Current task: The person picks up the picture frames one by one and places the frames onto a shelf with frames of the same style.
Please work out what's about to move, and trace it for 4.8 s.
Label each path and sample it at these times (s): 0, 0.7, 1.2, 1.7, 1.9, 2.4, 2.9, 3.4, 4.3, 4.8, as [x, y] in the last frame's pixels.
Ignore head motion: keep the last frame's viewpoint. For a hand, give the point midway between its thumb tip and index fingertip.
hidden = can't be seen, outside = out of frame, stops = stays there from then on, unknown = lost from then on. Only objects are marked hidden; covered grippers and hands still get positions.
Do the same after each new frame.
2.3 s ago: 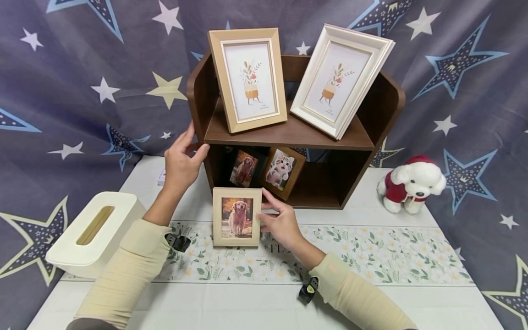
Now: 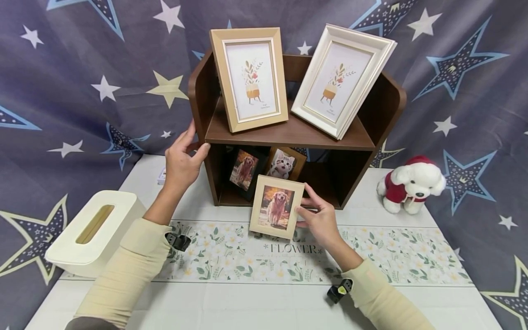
small beige picture frame with dog photo: [276, 207] [288, 209] [299, 207] [309, 202] [313, 200] [320, 193] [322, 188] [323, 185] [321, 180] [320, 179]
right hand: [295, 195] [307, 197] [319, 196] [329, 193] [334, 192] [340, 188] [342, 185] [341, 184] [337, 179] [336, 177]

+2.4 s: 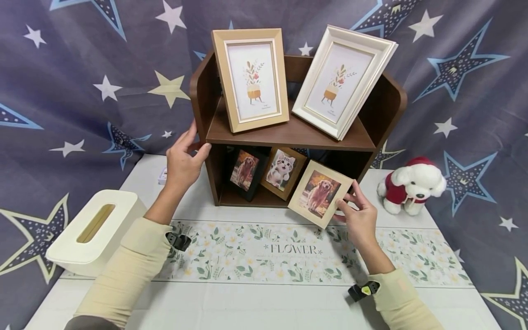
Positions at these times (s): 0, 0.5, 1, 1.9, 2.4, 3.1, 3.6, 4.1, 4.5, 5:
small beige picture frame with dog photo: [320, 193] [322, 189] [323, 186] [321, 180] [321, 179] stops
right hand: [341, 189] [343, 186] [341, 184] [338, 179] [337, 178] [335, 172] stops

